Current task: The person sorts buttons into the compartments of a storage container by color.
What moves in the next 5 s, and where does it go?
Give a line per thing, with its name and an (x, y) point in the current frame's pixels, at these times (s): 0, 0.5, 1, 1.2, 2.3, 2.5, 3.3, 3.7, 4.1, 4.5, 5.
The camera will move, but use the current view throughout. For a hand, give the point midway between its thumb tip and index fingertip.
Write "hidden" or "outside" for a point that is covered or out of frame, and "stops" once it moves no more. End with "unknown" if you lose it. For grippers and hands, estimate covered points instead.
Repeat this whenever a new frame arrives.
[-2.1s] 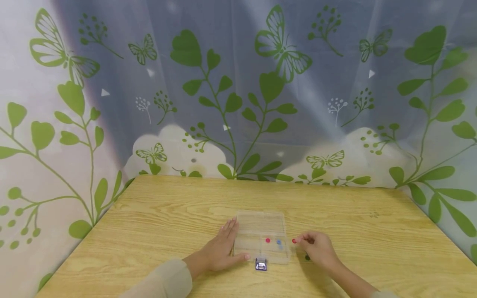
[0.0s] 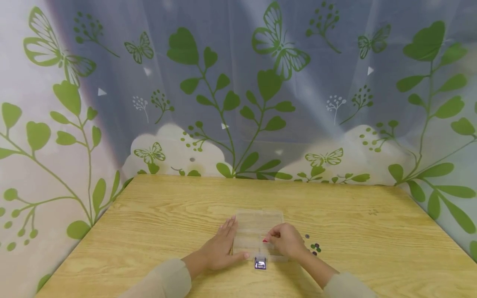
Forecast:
right hand: (265, 235) (269, 230) (280, 227) (285, 230) (299, 249) (300, 251) (300, 252) (301, 252) (302, 249) (303, 247) (300, 245)

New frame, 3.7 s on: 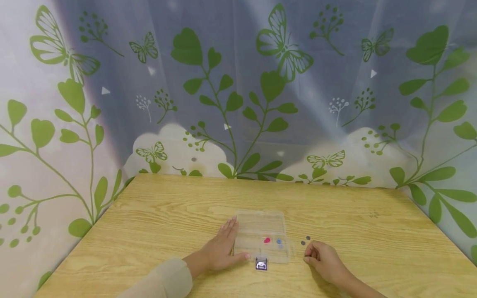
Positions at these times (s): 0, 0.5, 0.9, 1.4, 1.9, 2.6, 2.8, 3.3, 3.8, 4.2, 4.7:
green button: (306, 256) (305, 256) (304, 254) (301, 252) (295, 248) (278, 248) (275, 250) (275, 253) (270, 249) stops
right hand: (302, 253) (303, 250) (304, 248) (301, 246) (296, 243) (280, 242) (278, 244) (274, 247) (277, 243) (288, 238) (302, 238)

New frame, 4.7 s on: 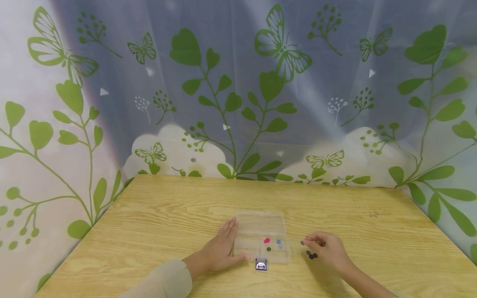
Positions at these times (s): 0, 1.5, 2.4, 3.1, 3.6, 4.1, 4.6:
green button: hidden (313, 247) (312, 247) (311, 247) (305, 246) (299, 244) (289, 246)
right hand: (301, 238) (309, 244) (311, 242) (310, 242) (305, 241) (299, 240) (289, 240)

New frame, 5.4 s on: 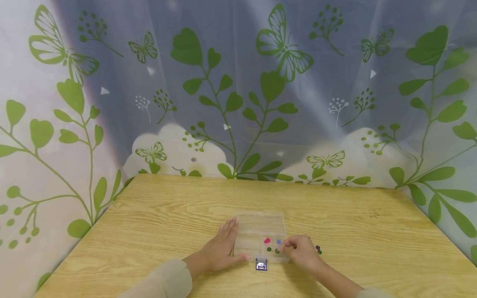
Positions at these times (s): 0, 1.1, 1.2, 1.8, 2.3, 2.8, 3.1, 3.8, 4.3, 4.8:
right hand: (279, 245) (279, 244) (281, 242) (297, 239) (305, 239) (311, 241) (315, 243) (317, 247) stops

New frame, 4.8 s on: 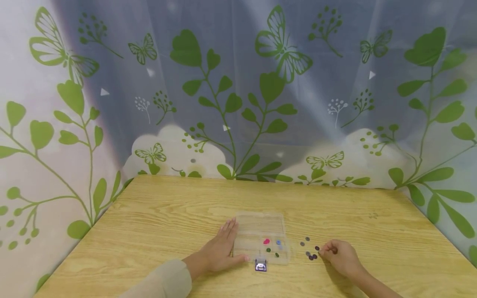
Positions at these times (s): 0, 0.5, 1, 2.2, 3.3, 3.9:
green button: (320, 251) (317, 249) (312, 245) (296, 244) (280, 249) (280, 254)
right hand: (318, 248) (316, 244) (312, 241) (297, 240) (283, 244) (283, 244)

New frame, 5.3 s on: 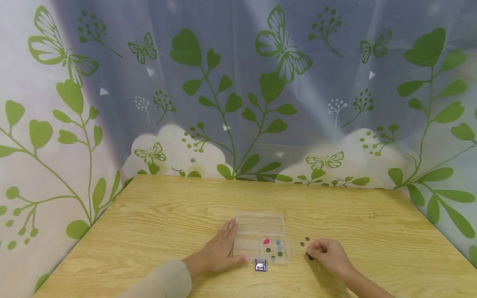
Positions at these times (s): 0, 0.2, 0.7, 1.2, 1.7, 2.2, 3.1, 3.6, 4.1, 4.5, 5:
dark purple button: (311, 257) (311, 257) (311, 256) (312, 256) (311, 255) (307, 254) (297, 249) (288, 245) (276, 241) (267, 240) (257, 241)
right hand: (305, 247) (305, 249) (307, 252) (306, 252) (307, 253) (306, 250) (296, 244) (288, 238) (278, 235) (269, 235) (257, 235)

